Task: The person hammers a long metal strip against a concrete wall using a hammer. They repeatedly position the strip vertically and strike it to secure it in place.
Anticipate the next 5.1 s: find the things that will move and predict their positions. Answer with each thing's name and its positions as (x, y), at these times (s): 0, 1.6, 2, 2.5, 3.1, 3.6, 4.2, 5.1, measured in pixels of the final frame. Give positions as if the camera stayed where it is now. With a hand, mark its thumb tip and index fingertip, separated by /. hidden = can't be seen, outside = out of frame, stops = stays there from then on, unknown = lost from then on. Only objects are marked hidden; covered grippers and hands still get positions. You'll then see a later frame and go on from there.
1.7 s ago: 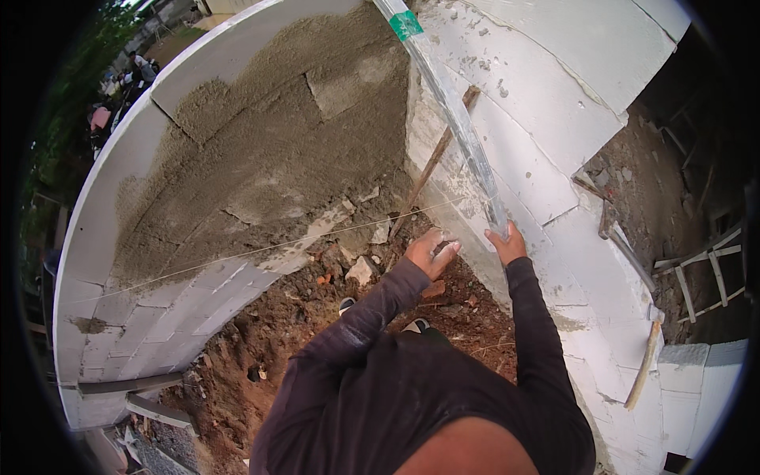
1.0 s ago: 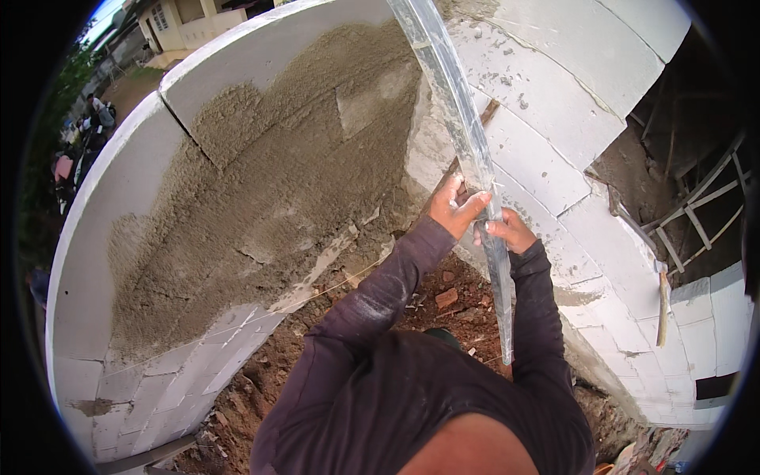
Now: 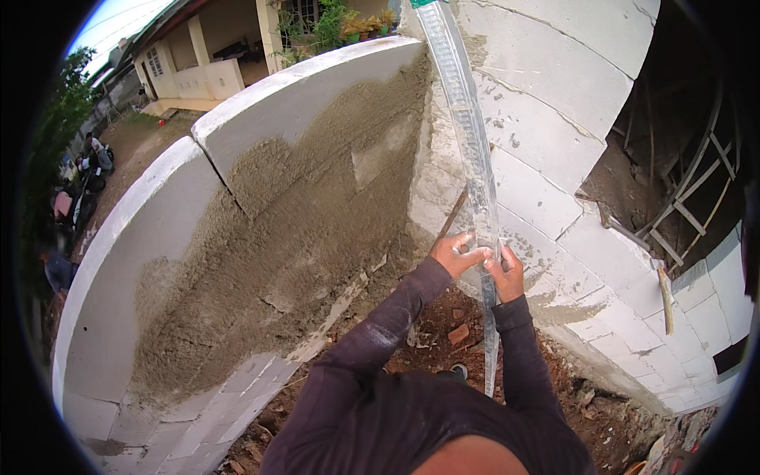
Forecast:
long metal strip with green tape: (479, 178) (508, 217) (520, 212) (518, 220) (519, 226) (515, 222) (493, 196) (577, 216)
left hand: (481, 254)/(477, 241) (511, 260)/(491, 240) (501, 265)/(495, 250) (478, 263)/(471, 259) (482, 281)/(475, 279) (481, 288)/(476, 287) (457, 258)/(443, 246) (321, 323)/(313, 323)
right hand: (485, 261)/(490, 241) (518, 290)/(525, 264) (500, 272)/(511, 247) (503, 256)/(517, 246) (502, 253)/(518, 248) (498, 254)/(510, 252) (490, 255)/(501, 244) (592, 194)/(568, 187)

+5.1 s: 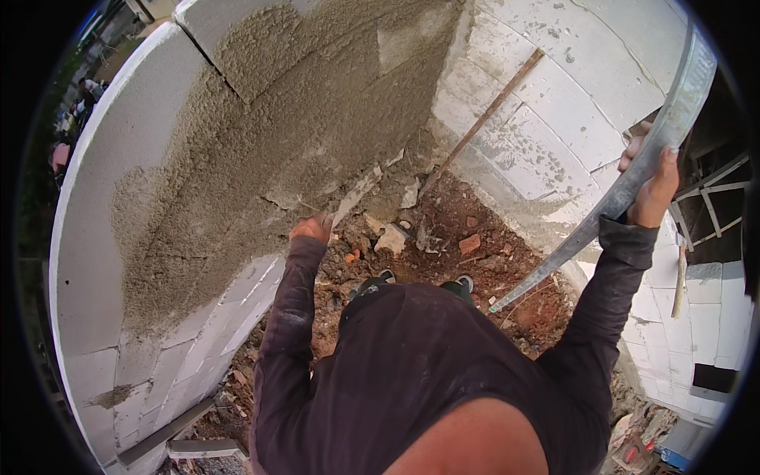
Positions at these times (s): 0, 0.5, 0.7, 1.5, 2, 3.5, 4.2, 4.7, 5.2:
long metal strip with green tape: (647, 160) (601, 77) (580, 51) outside (451, 42) (678, 63) hidden hidden hidden
left hand: (330, 221)/(320, 220) (285, 304)/(276, 302) (280, 318)/(269, 319) (333, 230)/(325, 232) (289, 245)/(272, 242) (369, 228)/(368, 218) (373, 221)/(366, 221) (388, 207)/(380, 207) (598, 221)/(611, 192)

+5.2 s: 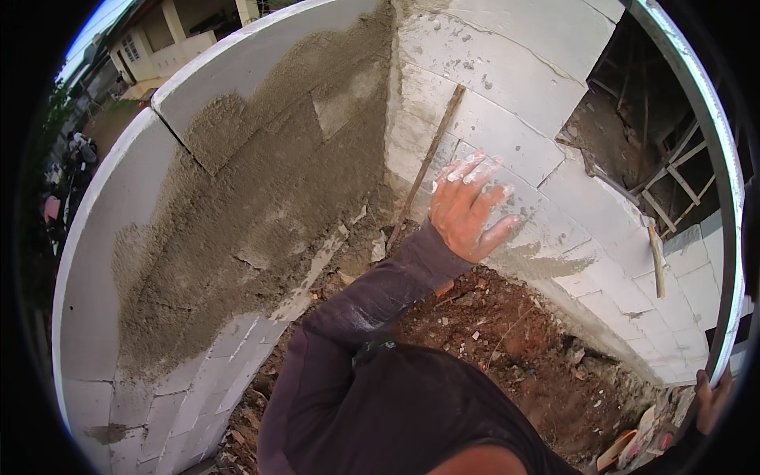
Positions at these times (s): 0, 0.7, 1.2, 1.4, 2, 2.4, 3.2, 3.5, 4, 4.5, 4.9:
long metal strip with green tape: hidden (567, 284) (547, 154) (491, 93) (366, 65) (280, 35) (206, 81) (179, 109) (175, 115) (177, 118) (185, 97)
hammer with wooden handle: (657, 258) (657, 258) (657, 258) (657, 258) (655, 260) (650, 265) (398, 149) (326, 71) (320, 93) (306, 100) (326, 119)
left hand: (509, 223)/(508, 192) (534, 280)/(542, 250) (489, 197)/(484, 172) (469, 168)/(460, 145) (403, 118)/(376, 101) (324, 90)/(306, 86) (253, 123)/(255, 112) (241, 153)/(240, 140) (239, 167)/(235, 153) stops

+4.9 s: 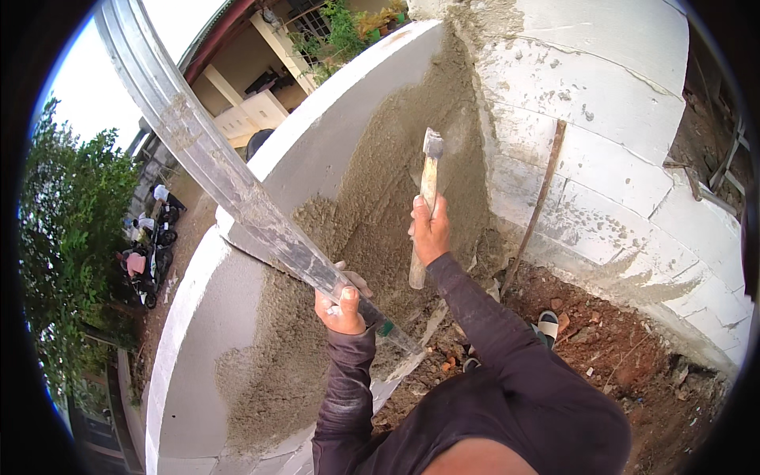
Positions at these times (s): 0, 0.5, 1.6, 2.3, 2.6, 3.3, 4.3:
long metal strip with green tape: (255, 214) (244, 243) (251, 242) (262, 205) (263, 186) (392, 120) (426, 112)
hammer with wooden handle: (427, 190) (454, 222) (432, 227) (386, 149) (412, 179) (476, 212) (471, 187)
left hand: (347, 291)/(337, 265) (322, 287)/(315, 263) (326, 281)/(315, 258) (337, 251)/(328, 230) (331, 230)/(324, 212) (362, 31)/(357, 37) (405, 0)/outside
right hand: (418, 201)/(424, 193) (448, 231)/(449, 226) (426, 223)/(427, 226) (390, 166)/(401, 154) (406, 180)/(413, 176) (450, 231)/(476, 209) (455, 195)/(471, 181)

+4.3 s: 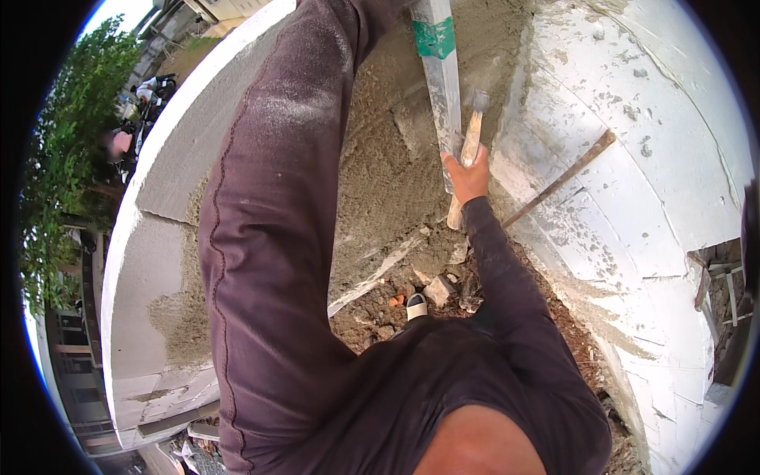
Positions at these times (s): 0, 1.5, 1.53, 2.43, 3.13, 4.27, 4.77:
hammer with wooden handle: (470, 146) (468, 209) (471, 209) (452, 207) (435, 194) (417, 195) (421, 200)
right hand: (446, 153)/(472, 141) (452, 214)/(456, 217) (454, 213)/(457, 216) (430, 196)/(436, 200) (432, 193)/(435, 197) (412, 190)/(412, 196) (417, 197)/(419, 206)

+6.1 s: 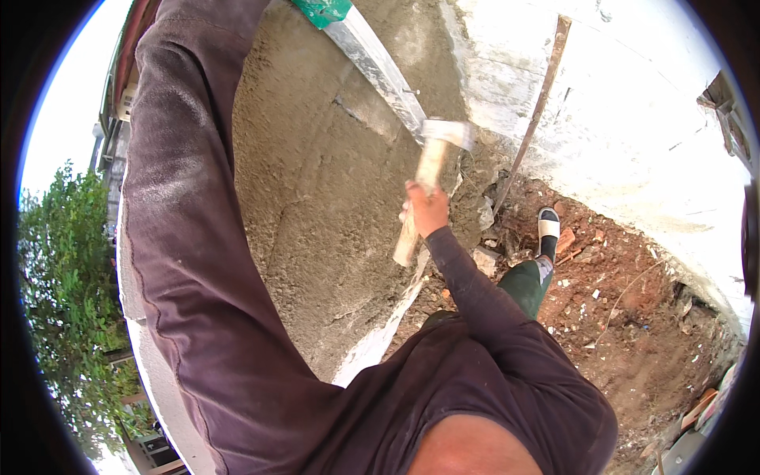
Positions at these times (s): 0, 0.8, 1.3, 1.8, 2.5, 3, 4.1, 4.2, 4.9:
long metal strip with green tape: (353, 38) (348, 37) (347, 40) hidden outside (307, 0) (341, 38) stops
hammer with wooden handle: (429, 172) (455, 172) (424, 172) (459, 184) (505, 169) (506, 187) (455, 171) (429, 170) (453, 155)
right hand: (421, 181)/(422, 182) (425, 179)/(427, 180) (408, 186)/(411, 188) (442, 189)/(447, 192) (488, 182)/(491, 185) (489, 199)/(493, 199) (426, 183)/(430, 181) (418, 182)/(423, 182) (416, 164)/(420, 162)

